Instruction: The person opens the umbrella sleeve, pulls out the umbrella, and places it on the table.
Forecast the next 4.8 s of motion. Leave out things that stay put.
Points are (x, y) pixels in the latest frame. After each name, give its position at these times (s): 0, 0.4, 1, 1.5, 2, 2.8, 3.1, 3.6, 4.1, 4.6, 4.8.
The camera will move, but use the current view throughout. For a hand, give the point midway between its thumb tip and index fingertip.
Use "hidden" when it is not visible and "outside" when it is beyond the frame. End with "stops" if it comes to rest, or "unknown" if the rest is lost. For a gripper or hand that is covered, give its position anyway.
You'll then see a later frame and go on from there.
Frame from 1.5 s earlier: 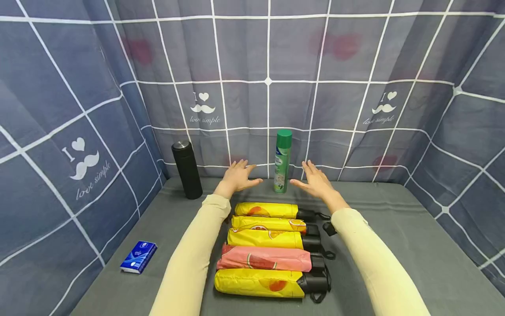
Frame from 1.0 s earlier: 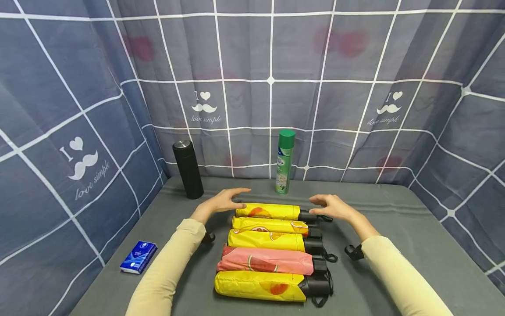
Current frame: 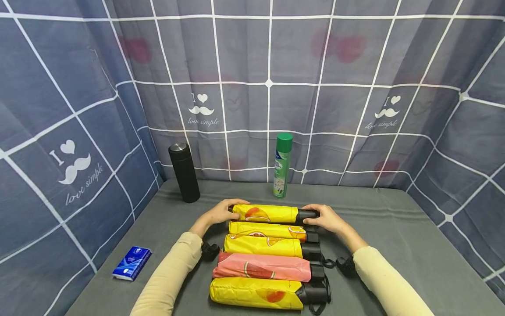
yellow peach-print umbrella sleeve: (265, 213) (265, 203) (267, 201) (260, 200) (255, 198) (240, 203) (236, 209) stops
black and yellow folding umbrella: (307, 215) (309, 204) (312, 205) (314, 203) (317, 201) (318, 205) (321, 209) (324, 213) stops
left hand: (243, 211) (242, 198) (239, 193) (233, 193) (227, 195) (212, 196) (209, 200) (207, 203) (217, 201) (239, 225) (241, 229)
right hand: (301, 216) (304, 204) (308, 204) (316, 204) (329, 203) (348, 209) (350, 212) (351, 218) stops

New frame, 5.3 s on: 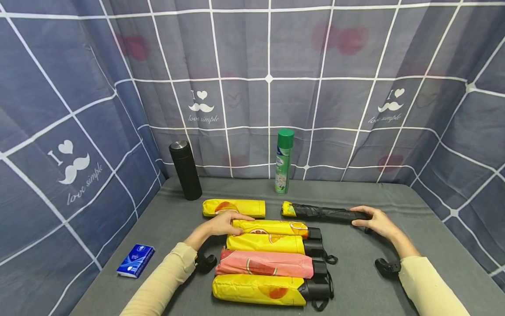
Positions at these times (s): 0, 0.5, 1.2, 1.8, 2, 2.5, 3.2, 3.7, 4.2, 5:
yellow citrus-print umbrella sleeve: (269, 226) (270, 224) (266, 210) (268, 206) (269, 206) (271, 204) (261, 203) stops
black and yellow folding umbrella: (314, 233) (315, 234) (314, 215) (319, 210) (321, 208) (324, 206) (318, 205) (324, 207) stops
left hand: (245, 228) (245, 221) (239, 206) (241, 202) (240, 201) (237, 200) (227, 199) (225, 201) (224, 201) (230, 199)
right hand: (352, 217) (353, 212) (322, 211) (311, 210) (313, 209) (316, 206) (327, 206) (333, 208) stops

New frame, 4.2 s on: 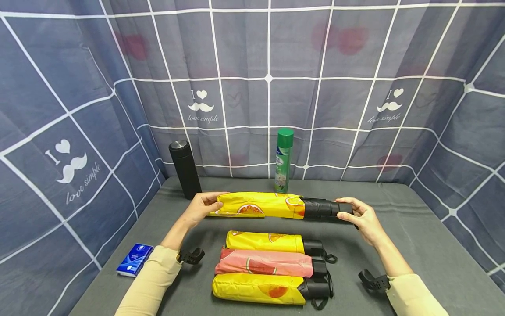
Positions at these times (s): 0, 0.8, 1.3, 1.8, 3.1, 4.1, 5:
yellow citrus-print umbrella sleeve: (260, 205) (261, 204) (258, 205) (250, 204) (235, 220) (201, 224) (201, 224)
black and yellow folding umbrella: (327, 209) (321, 205) (321, 207) (323, 207) (325, 221) (323, 228) (325, 235)
left hand: (223, 201) (230, 198) (226, 199) (220, 199) (202, 212) (222, 222) (244, 244)
right hand: (337, 209) (334, 207) (336, 209) (343, 210) (363, 224) (360, 232) (360, 232)

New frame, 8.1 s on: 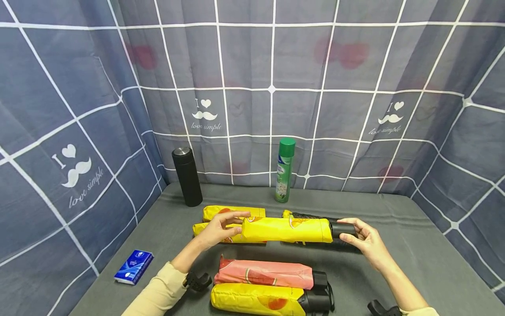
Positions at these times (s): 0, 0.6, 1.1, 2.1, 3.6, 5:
yellow fruit-print umbrella sleeve: (286, 230) (286, 230) (286, 228) (290, 222) (272, 227) (239, 242)
black and yellow folding umbrella: (342, 231) (342, 231) (343, 229) (348, 228) (345, 231) (336, 247)
left hand: (243, 224) (248, 224) (246, 221) (251, 219) (234, 224) (199, 240)
right hand: (339, 230) (340, 230) (341, 228) (345, 227) (355, 232) (375, 251)

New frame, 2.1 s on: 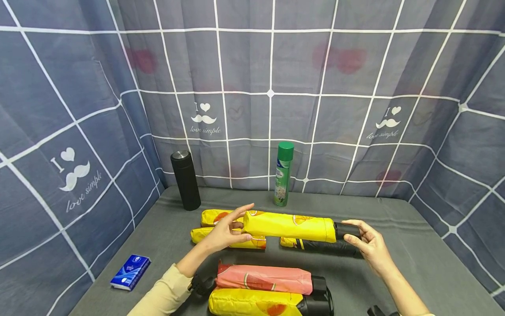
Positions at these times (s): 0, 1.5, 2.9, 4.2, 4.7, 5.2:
yellow fruit-print umbrella sleeve: (289, 226) (272, 231) (237, 246) (232, 249) (236, 250) (236, 250)
black and yellow folding umbrella: (347, 232) (343, 235) (336, 250) (333, 260) stops
left hand: (250, 223) (233, 228) (197, 244) (191, 245) (199, 240) (237, 264)
right hand: (344, 231) (354, 236) (374, 255) (371, 265) (370, 265) (374, 261)

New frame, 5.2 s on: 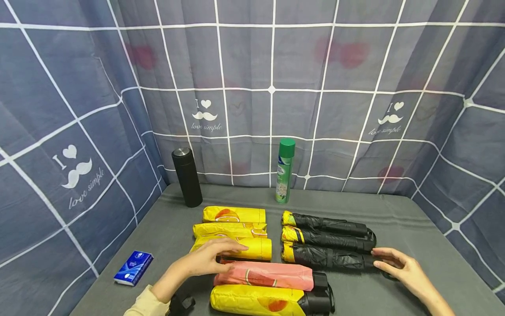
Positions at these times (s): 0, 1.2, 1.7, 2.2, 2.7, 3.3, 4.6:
pink watermelon-print umbrella sleeve: (265, 275) (269, 272) (275, 263) (276, 256) (277, 253) (276, 249) (261, 250)
black and pink folding umbrella: (320, 281) (320, 279) (331, 268) (334, 261) (335, 257) (341, 250) (344, 254)
left hand: (238, 261) (247, 273) (250, 262) (250, 255) (250, 253) (248, 247) (223, 247)
right hand: (375, 258) (369, 246) (346, 252) (329, 257) (326, 259) (333, 249) (360, 255)

